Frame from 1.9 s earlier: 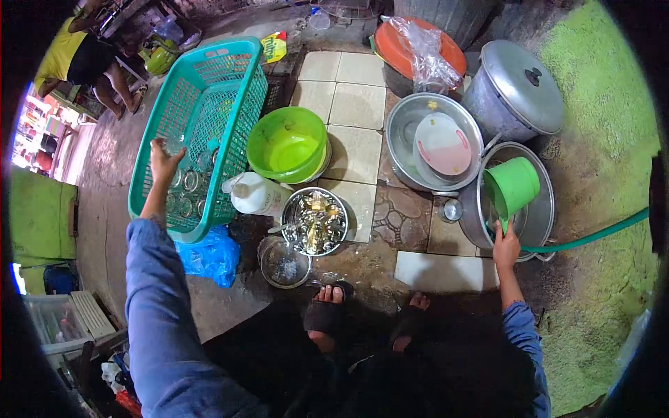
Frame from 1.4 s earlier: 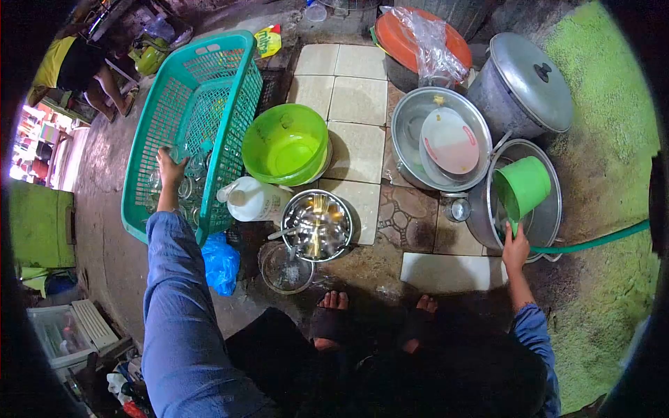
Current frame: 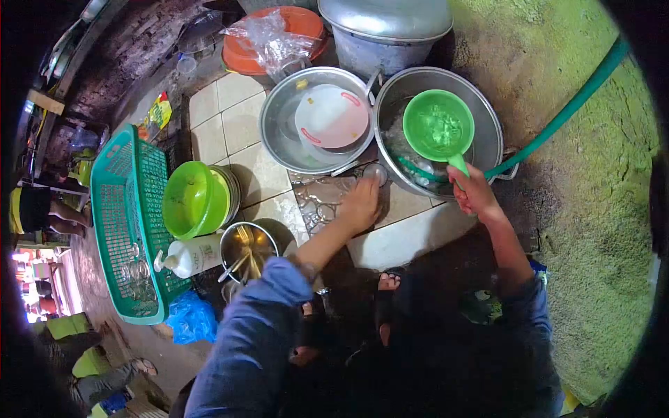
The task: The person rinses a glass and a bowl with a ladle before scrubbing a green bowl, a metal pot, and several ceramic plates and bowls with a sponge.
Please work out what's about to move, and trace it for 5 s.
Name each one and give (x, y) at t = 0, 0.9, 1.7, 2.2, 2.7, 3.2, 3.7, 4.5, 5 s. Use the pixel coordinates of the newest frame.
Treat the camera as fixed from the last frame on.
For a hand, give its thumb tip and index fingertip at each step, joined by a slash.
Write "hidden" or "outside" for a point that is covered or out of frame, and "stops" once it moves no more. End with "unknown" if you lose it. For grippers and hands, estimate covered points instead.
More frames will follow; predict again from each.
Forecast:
clear glass mug: (374, 176) (370, 208) (369, 196) (365, 198) (279, 248) (98, 261) (109, 253) (136, 252) (128, 245)
green plastic water dipper: (438, 125) (425, 146) (415, 147) (418, 118) (414, 119) (391, 126) (387, 127) (384, 126) (373, 131)
left hand: (381, 207)/(381, 179) (353, 194)/(379, 204) (380, 202)/(360, 188) (339, 199)/(369, 194) (256, 261)/(286, 256) (103, 257)/(93, 251) (116, 251)/(100, 249) (138, 255)/(131, 243) (134, 259)/(133, 253)
right hand: (450, 166)/(453, 180) (436, 210)/(442, 199) (433, 215)/(439, 198) (428, 173)/(435, 163) (427, 171)/(436, 165) (427, 168)/(439, 156) (429, 166)/(442, 156) (431, 166)/(444, 154) (431, 165)/(439, 157)

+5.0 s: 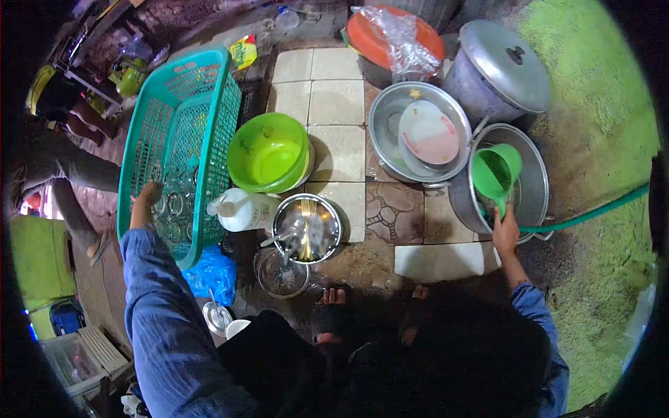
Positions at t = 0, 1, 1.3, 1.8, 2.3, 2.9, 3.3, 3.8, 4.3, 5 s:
green scouring sponge: hidden hidden hidden hidden hidden hidden hidden (522, 350) (371, 207) (246, 188)
left hand: (158, 189)/(158, 183) (219, 382)/(244, 363) (192, 414)/(205, 382) outside outside outside outside outside (192, 188)/(203, 184) (238, 207)/(215, 184)
right hand: (499, 208)/(505, 204) (492, 311)/(495, 302) (488, 355)/(489, 348) (477, 365)/(478, 363) (469, 365)/(472, 361) (479, 360)/(484, 354) (499, 374)/(494, 371) (527, 343)/(524, 327) (343, 179)/(350, 189) (244, 187)/(242, 173)

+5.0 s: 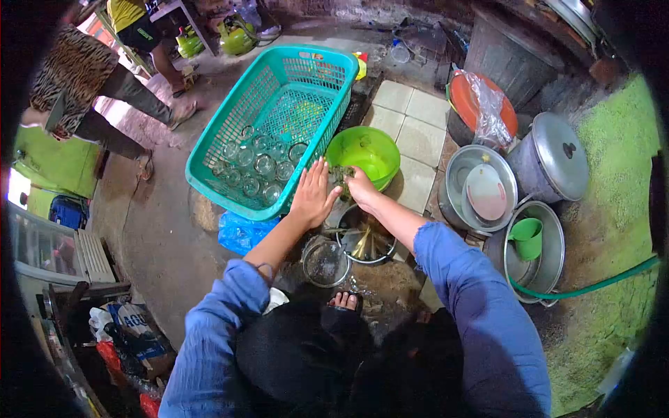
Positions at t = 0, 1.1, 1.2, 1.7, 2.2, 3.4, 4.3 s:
green scouring sponge: (341, 178) (382, 228) (417, 263) (440, 274) (481, 190) hidden (443, 255)
lime green plastic bowl: (364, 158) (364, 158) (364, 158) (390, 163) (434, 217) (442, 221) (449, 203)
left hand: (339, 188)/(323, 162) (358, 183)/(348, 157) (367, 190)/(364, 162) (391, 185)/(387, 170) (415, 188)/(424, 197) (421, 190)/(429, 213) (414, 170)/(430, 177)
right hand: (341, 176)/(341, 165) (373, 210)/(374, 218) (393, 242)/(396, 251) (434, 259)/(432, 265) (488, 181)/(479, 179) (426, 250)/(421, 224) (431, 267)/(419, 256)

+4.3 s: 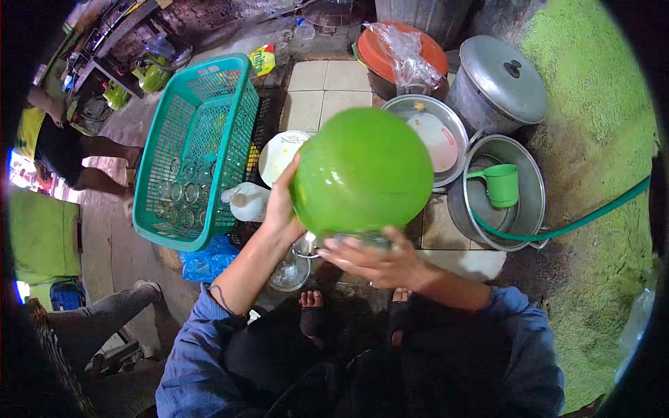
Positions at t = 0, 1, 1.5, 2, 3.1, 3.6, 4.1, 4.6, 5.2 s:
green scouring sponge: (361, 240) (365, 182) (377, 185) (364, 169) (418, 158) (420, 192) (383, 153) (348, 231) (340, 224)
lime green plastic bowl: (362, 175) (338, 190) (330, 187) (352, 200) (378, 200) (363, 184) (367, 192) (372, 184) (371, 178)
left hand: (297, 156)/(322, 155) (288, 164)/(310, 165) (278, 163)/(298, 163) (353, 221)/(344, 209) (346, 254)/(355, 244) (337, 194)/(319, 156) (341, 184)/(338, 155) (341, 190)/(331, 160) (331, 179)/(325, 151)
right hand: (354, 257)/(326, 252) (365, 220)/(352, 193) (379, 212)/(366, 187) (369, 185)/(356, 171) (408, 170)/(401, 152) (410, 186)/(417, 184) (389, 178)/(382, 151) (344, 227)/(334, 204) (339, 242)/(332, 212)

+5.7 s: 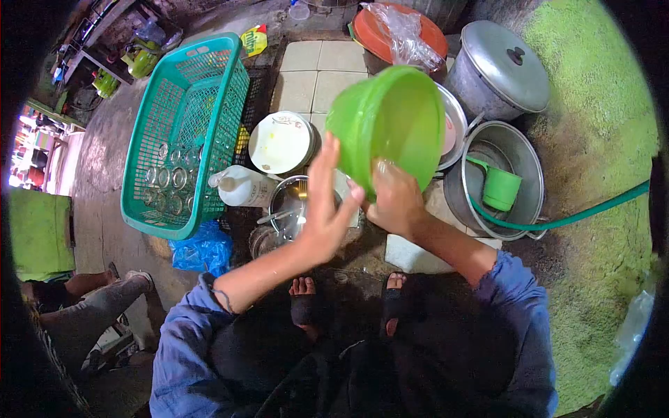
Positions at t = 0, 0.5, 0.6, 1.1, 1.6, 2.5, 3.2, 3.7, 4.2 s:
green scouring sponge: (378, 172) (320, 190) (327, 204) (363, 130) (339, 200) (380, 219) hidden hidden hidden
lime green plastic bowl: (387, 134) (375, 169) (364, 162) (351, 165) (370, 199) (345, 197) (337, 105) stops
left hand: (359, 190)/(331, 141) (317, 170)/(309, 141) (310, 162)/(303, 134) (313, 151)/(313, 128) (330, 184)/(330, 167) (304, 172)/(308, 165) (315, 240)/(311, 228) (284, 231)/(275, 229) (282, 228)/(278, 224)
right hand: (358, 195)/(358, 168) (339, 206)/(323, 161) (324, 223)/(317, 195) (381, 172)/(384, 170) (356, 217)/(350, 202) (385, 233)/(380, 228) (332, 126)/(331, 122) (337, 116)/(339, 114) (335, 215)/(342, 211)

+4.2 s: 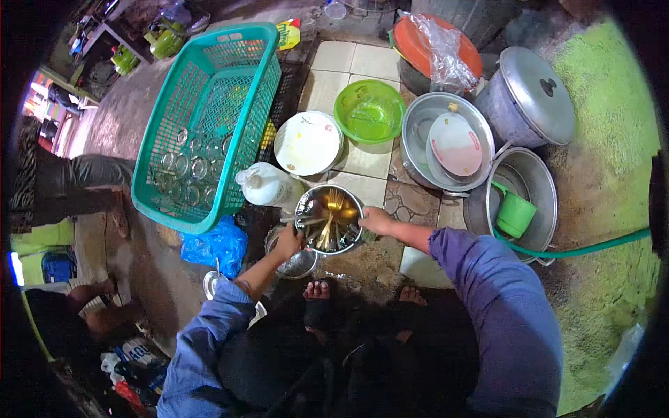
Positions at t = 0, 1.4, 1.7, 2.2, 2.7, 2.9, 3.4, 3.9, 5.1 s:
green scouring sponge: hidden (473, 209) (473, 203) (471, 197) (480, 200) (483, 204) (453, 229) (471, 212) (440, 235)
small metal pot: (328, 219) (475, 189) (477, 180) (473, 172) (476, 165) (480, 165) (487, 195) (472, 174) (462, 211)
bunch of gold and silver cutlery: (329, 222) hidden (456, 143) hidden hidden hidden (447, 139) stops
left hand: (301, 230)/(296, 226) (408, 133)/(411, 140) (415, 124)/(416, 133) (426, 122)/(426, 135) (451, 112)/(434, 130) (451, 109)/(435, 130) (405, 154)/(390, 140) (355, 175)/(362, 180) (351, 206)/(363, 216)
right hand: (357, 223)/(364, 220) (478, 188)/(467, 190) (476, 185)/(469, 185) (474, 182)/(468, 183) (486, 183)/(480, 187) (488, 186)/(482, 190) (455, 203)/(446, 205) (473, 186)/(468, 182) (439, 201)/(432, 199)

